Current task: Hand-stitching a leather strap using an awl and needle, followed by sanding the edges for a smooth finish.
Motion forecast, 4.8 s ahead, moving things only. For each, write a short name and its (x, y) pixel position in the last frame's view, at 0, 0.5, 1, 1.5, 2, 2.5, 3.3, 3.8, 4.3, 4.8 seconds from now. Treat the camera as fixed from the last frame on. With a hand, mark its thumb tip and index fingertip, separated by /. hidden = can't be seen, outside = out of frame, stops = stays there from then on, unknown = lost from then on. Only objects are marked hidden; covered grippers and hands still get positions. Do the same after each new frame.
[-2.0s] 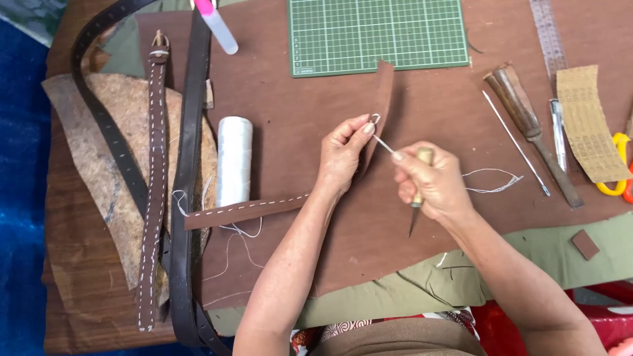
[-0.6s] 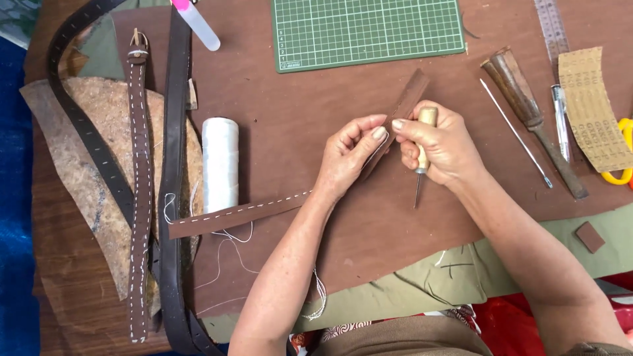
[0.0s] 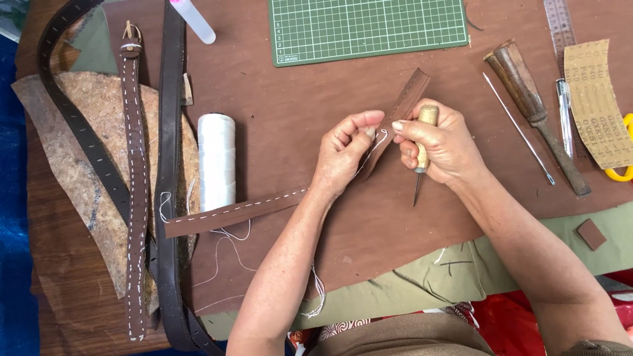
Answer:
brown leather strap with partial white stitching: (295, 198) (293, 198) (294, 199) (292, 202) (293, 204) (293, 205) (300, 204) (311, 199) stops
awl with light wooden handle: (423, 151) (423, 150) (453, 112) (424, 118) (426, 123) (418, 131) (420, 137) hidden hidden hidden
white stitching thread: (315, 274) (314, 272) (314, 271) (313, 271) (315, 265) (337, 234) stops
left hand: (373, 128)/(376, 115) (380, 134)/(371, 115) (374, 132)/(369, 110) (366, 129)/(366, 114) (367, 128)/(359, 102) (388, 130)/(380, 99) (397, 133)/(396, 112) (413, 139)/(412, 119) (411, 141)/(409, 123) (415, 143)/(412, 124)
right hand: (393, 127)/(409, 124) (401, 112)/(409, 112) (467, 80)/(468, 83) (428, 135)/(417, 109) (411, 134)/(409, 108) (399, 147)/(399, 128) (412, 146)/(408, 116) (432, 122)/(425, 115) (430, 124)/(423, 121) (434, 124)/(417, 129)

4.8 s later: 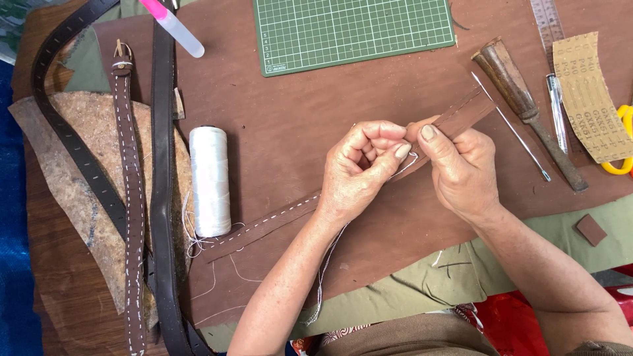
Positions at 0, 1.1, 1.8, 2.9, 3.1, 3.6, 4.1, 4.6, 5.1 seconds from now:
brown leather strap with partial white stitching: (307, 206) (305, 211) (285, 219) (290, 219) (291, 217) (294, 217) (295, 218) (295, 220) (291, 225)
left hand: (404, 148)/(400, 129) (409, 156)/(402, 126) (390, 149)/(385, 118) (402, 160)/(399, 128) (408, 167)/(407, 133) (410, 172)/(413, 144) (410, 177)/(415, 147) (411, 178)/(411, 153) (409, 181)/(410, 175)
right hand: (422, 128)/(406, 133) (424, 131)/(411, 137) (418, 162)/(401, 161) (440, 164)/(428, 175) (429, 151)/(417, 157) (426, 164)/(416, 160) (426, 166)/(414, 162) (424, 167)/(412, 169) (430, 166)/(417, 168)

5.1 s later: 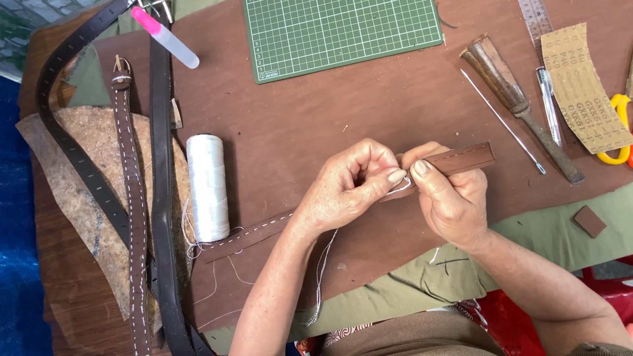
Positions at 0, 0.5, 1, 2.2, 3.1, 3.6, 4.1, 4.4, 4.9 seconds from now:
brown leather strap with partial white stitching: (283, 224) (282, 228) (306, 223) (305, 225) (314, 220) (316, 223) (326, 224) stops
white stitching thread: (327, 247) (327, 250) (318, 294) (319, 295) (318, 301) (319, 311) (416, 184) (334, 245) (333, 245)
left hand: (395, 177)/(396, 171) (398, 173)/(397, 190) (405, 173)/(403, 192) (413, 175)/(415, 190) (406, 179)/(409, 193) (409, 178)/(410, 196) (409, 169)/(404, 195) (403, 170)/(405, 194) (404, 170)/(408, 192)
right hand: (415, 162)/(403, 164) (415, 166)/(404, 170) (418, 165)/(408, 174) (418, 160)/(410, 167) (419, 157)/(411, 169) (419, 157)/(411, 169) (421, 148)/(408, 170) (418, 151)/(409, 177) (410, 148)/(401, 174)

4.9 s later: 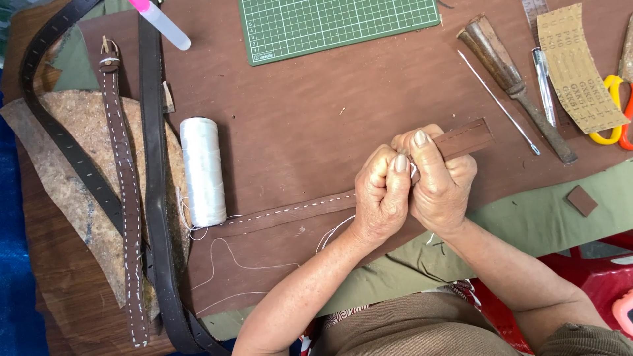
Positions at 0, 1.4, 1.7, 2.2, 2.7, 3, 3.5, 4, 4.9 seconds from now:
brown leather strap with partial white stitching: (329, 206) (296, 219) (283, 221) (292, 219) (289, 220) (285, 225) (350, 202) (344, 207) (341, 209)
awl with light wooden handle: hidden hidden (398, 152) (395, 155) (403, 175) (399, 176) (402, 183) (402, 193) (398, 196)
white stitching thread: (333, 230) (333, 240) (333, 237) (329, 251) (324, 258) (326, 257) (322, 248) (311, 250) (312, 251)
left hand: (405, 153)/(409, 177) (370, 142)/(383, 157) (376, 150)/(360, 130) (372, 143)/(370, 141) (370, 145)/(372, 133) (341, 143)/(351, 132) (374, 171)/(365, 141) (351, 152)/(357, 144) (353, 150)/(358, 146)
right hand: (411, 131)/(402, 158) (377, 170)/(364, 148) (401, 148)/(394, 150) (393, 152)/(387, 150) (397, 155)/(388, 153) (394, 157)/(385, 153) (395, 162)/(389, 172) (390, 171)/(390, 191) (386, 178)/(387, 196)

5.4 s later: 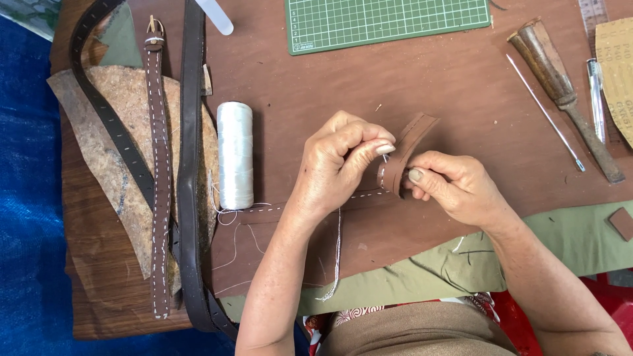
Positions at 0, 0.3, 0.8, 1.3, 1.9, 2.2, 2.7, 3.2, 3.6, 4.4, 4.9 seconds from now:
brown leather strap with partial white stitching: (368, 199) (376, 197) (381, 193) (384, 196) (381, 197) (384, 195) (388, 193) (306, 212) (308, 211) (310, 213) (300, 216)
awl with light wooden handle: (409, 181) (417, 165) (437, 148) (425, 160) (425, 188) (425, 189) (426, 190) (427, 186) (426, 184) (420, 191) (421, 189)
white stitching thread: (338, 235) (342, 240) (351, 235) (355, 232) (343, 242) (340, 249) (345, 238) (341, 246) (340, 248) (337, 258) (346, 236)
left hand: (388, 143)/(392, 138) (395, 138)/(398, 132) (389, 130)/(392, 127) (373, 122)/(375, 126) (384, 125)/(390, 113) (390, 130)/(388, 117) (387, 136)/(402, 127) (407, 145)/(403, 126) (401, 138)/(402, 125) (388, 133)/(395, 122) (387, 134)/(397, 116)
right hand: (412, 172)/(408, 182) (418, 161)/(410, 161) (437, 150)/(434, 140) (422, 160)/(415, 152) (417, 162)/(409, 159) (418, 165)/(410, 165) (420, 164)/(412, 166) (421, 160)/(410, 161) (421, 160)/(409, 160) (419, 169)/(401, 178) (421, 162)/(401, 174)

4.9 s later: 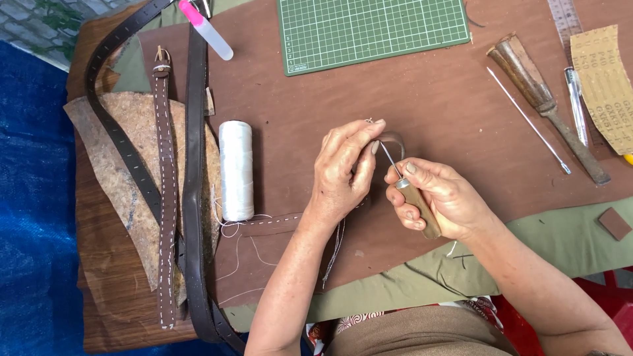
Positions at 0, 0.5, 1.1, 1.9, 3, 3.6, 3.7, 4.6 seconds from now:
brown leather strap with partial white stitching: (295, 222) (357, 204) (363, 205) (360, 195) (365, 205) (368, 208) stops
awl with light wooden handle: (409, 193) (408, 194) (405, 194) (413, 187) (423, 151) (379, 205) stops
white stitching thread: (338, 239) (338, 237) (339, 242) (341, 229) (351, 220) stops
left hand: (373, 143)/(380, 126) (378, 143)/(375, 126) (365, 131)/(367, 127) (368, 145)/(380, 129) (361, 129)/(360, 114) (370, 132)/(368, 116) stops
right hand: (408, 168)/(390, 179) (408, 168)/(389, 180) (401, 170)/(387, 184) (409, 161)/(390, 175) (407, 146)/(418, 123) (384, 142)/(386, 134) (385, 140)/(388, 130) (394, 145)/(398, 139)

